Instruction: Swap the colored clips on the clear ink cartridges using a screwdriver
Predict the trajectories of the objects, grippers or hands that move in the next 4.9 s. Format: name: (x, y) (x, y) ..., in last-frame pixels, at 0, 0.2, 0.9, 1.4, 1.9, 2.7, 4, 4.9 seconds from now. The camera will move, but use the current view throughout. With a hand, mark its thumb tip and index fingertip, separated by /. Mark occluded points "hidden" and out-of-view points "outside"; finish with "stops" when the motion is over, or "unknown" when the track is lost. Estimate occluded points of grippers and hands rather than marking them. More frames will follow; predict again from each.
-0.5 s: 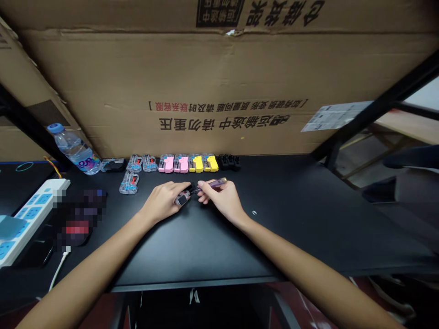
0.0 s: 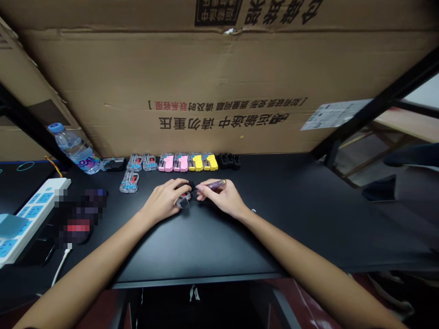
purple screwdriver: (212, 186) (213, 184) (210, 184) (211, 184) (212, 185) (221, 182) (213, 191) (257, 159)
clear ink cartridge: (183, 200) (182, 199) (182, 198) (182, 196) (168, 182) (171, 178) (188, 186) (176, 179)
black cartridge clip: (191, 188) (191, 187) (190, 187) (190, 186) (180, 173) (187, 182) (195, 200) (239, 156)
left hand: (183, 197)/(192, 191) (186, 197)/(192, 192) (184, 197)/(190, 191) (187, 196)/(189, 191) (179, 182)/(178, 178) (186, 185)/(178, 176) (190, 191)/(191, 186) (182, 184)/(177, 177)
right hand: (196, 186)/(197, 190) (198, 181)/(198, 187) (195, 184)/(196, 189) (195, 183)/(196, 188) (197, 184)/(198, 192) (216, 169)/(210, 182) (198, 194)/(198, 198) (245, 155)/(243, 160)

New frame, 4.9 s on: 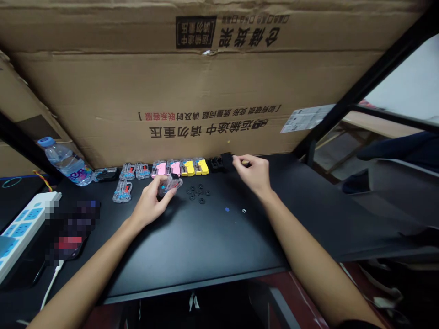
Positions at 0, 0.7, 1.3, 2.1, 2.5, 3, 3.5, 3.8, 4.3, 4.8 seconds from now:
purple screwdriver: (244, 162) (236, 168) (209, 188) (215, 189) (210, 198) (215, 193) (215, 192) (217, 185) (212, 189) (207, 205)
clear ink cartridge: (169, 186) (164, 197) (144, 187) hidden hidden hidden hidden (136, 188) stops
clear ink cartridge with pink end: (158, 168) (158, 168) (158, 168) (158, 168) (158, 168) (157, 170) (159, 183) (162, 189) (170, 195) (173, 193)
pink cartridge clip: (162, 168) (162, 168) (162, 168) (162, 168) (162, 168) (161, 170) (165, 184) (168, 189) (176, 195) (182, 191)
left hand: (175, 190)/(170, 184) (168, 192)/(162, 183) (158, 192)/(151, 199) (160, 187)/(158, 188) (160, 188)/(160, 186) (160, 190)/(164, 176) (166, 190)/(168, 190) (169, 199)/(166, 178) (176, 207)/(176, 180) (178, 204)/(179, 179)
right hand: (233, 159)/(231, 164) (229, 169)/(230, 160) (198, 190)/(193, 185) (208, 187)/(197, 187) (208, 196)/(194, 199) (211, 192)/(198, 195) (211, 190)/(198, 194) (215, 183)/(202, 178) (205, 188)/(193, 181) (195, 198)/(186, 193)

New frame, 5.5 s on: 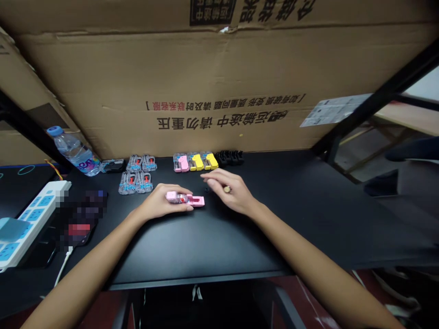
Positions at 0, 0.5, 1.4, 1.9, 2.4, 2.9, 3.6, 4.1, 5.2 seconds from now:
purple screwdriver: (223, 186) (218, 191) (213, 191) (215, 186) (218, 183) (220, 181) (214, 188) (214, 187) (218, 183)
clear ink cartridge with pink end: (178, 198) (181, 200) (182, 201) (180, 198) (178, 198) (179, 195) (182, 197) (184, 196) (170, 182)
pink cartridge clip: (196, 201) (198, 206) (199, 208) (198, 204) (196, 200) (192, 192) (192, 187) (193, 186) (185, 179)
left hand: (193, 209)/(193, 197) (194, 216)/(194, 201) (196, 217)/(196, 199) (195, 214)/(197, 194) (193, 209)/(194, 196) (190, 201)/(194, 190) (189, 199)/(194, 189) (189, 197)/(194, 189) (183, 186)/(176, 180)
right hand: (210, 182)/(202, 178) (211, 175)/(206, 194) (202, 177)/(198, 197) (200, 181)/(202, 191) (204, 177)/(208, 191) (207, 173)/(209, 187) (198, 186)/(201, 196) (199, 180)/(199, 193) (207, 175)/(206, 188)

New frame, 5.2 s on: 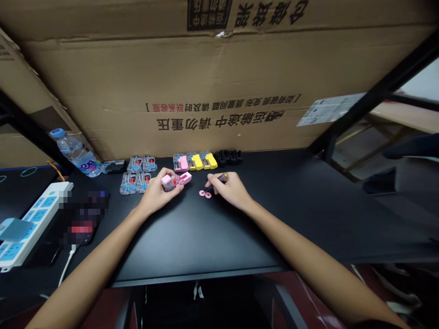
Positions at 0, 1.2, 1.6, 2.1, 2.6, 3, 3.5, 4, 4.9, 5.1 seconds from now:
purple screwdriver: (217, 182) (205, 196) (206, 198) (209, 193) (210, 192) (216, 188) (246, 167) (247, 164) (234, 170) (217, 186)
clear ink cartridge with pink end: (170, 182) (183, 178) (184, 176) (185, 181) (187, 183) (173, 171) (168, 178) (170, 182) (160, 162) (163, 162)
pink cartridge clip: (185, 178) (189, 196) (189, 195) (194, 196) (197, 196) (202, 190) (238, 172) stops
left hand: (183, 186)/(176, 179) (186, 183)/(186, 173) (184, 181)/(186, 177) (186, 185)/(187, 181) (187, 188)/(188, 183) (173, 174)/(173, 171) (171, 178)/(169, 175) (175, 187)/(173, 184) (181, 186)/(179, 165) (182, 186)/(185, 171)
right hand: (206, 174)/(206, 188) (190, 199)/(191, 200) (194, 197)/(189, 195) (195, 191)/(194, 192) (199, 189)/(200, 197) (205, 185)/(205, 189) (239, 168)/(242, 174) (241, 162)/(240, 164) (227, 169)/(223, 172) (208, 186)/(203, 183)

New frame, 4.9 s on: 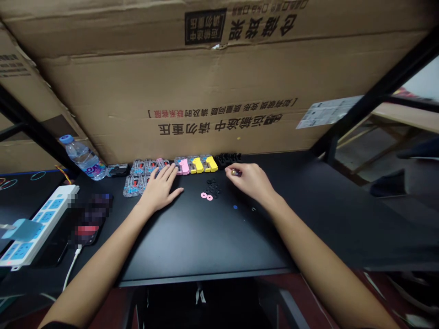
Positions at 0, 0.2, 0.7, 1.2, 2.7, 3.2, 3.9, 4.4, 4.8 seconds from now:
purple screwdriver: (235, 173) (218, 189) (217, 186) (224, 181) (224, 188) (218, 194) (212, 198) stops
clear cartridge with pink clip: (182, 165) (182, 166) (184, 179) (184, 181) (183, 182) (184, 190) (184, 192) (187, 195) (188, 195)
left hand: (182, 188)/(180, 168) (184, 189)/(186, 174) (183, 192)/(188, 186) (183, 192)/(187, 189) (183, 193)/(182, 179) (187, 200)/(185, 182) (176, 189)/(183, 184) (178, 185)/(181, 187) (193, 205)/(186, 185)
right hand: (227, 172)/(224, 175) (209, 189)/(204, 185) (211, 185)/(205, 182) (221, 181)/(209, 178) (223, 188)/(208, 193) (206, 194)/(196, 189) (203, 197)/(200, 194) (206, 203)/(203, 203) (203, 203)/(201, 201)

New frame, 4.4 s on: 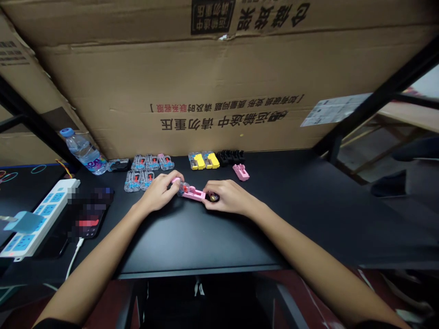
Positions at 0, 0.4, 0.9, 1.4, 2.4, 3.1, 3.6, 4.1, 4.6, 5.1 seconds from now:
purple screwdriver: (213, 197) (214, 196) (224, 183) (218, 187) (226, 178) (219, 182) (215, 185) stops
clear cartridge with pink clip: (189, 191) (189, 191) (189, 195) (190, 196) (191, 196) (184, 186) (186, 189) (188, 189) (189, 190) (174, 177)
left hand: (180, 181)/(182, 183) (194, 201)/(188, 181) (196, 207)/(192, 192) (194, 209)/(193, 190) (197, 208)/(195, 197) (189, 191)/(192, 184) (187, 192)/(193, 184) (187, 193)/(194, 185) (189, 194)/(195, 185) (182, 181)/(174, 173)
right hand: (207, 199)/(204, 199) (205, 199)/(203, 197) (219, 168)/(211, 185) (207, 182)/(205, 191) (214, 167)/(211, 182) (204, 179)/(201, 186) (200, 181)/(200, 188) (201, 174)/(199, 186) (203, 185)/(201, 192) (202, 182)/(200, 190)

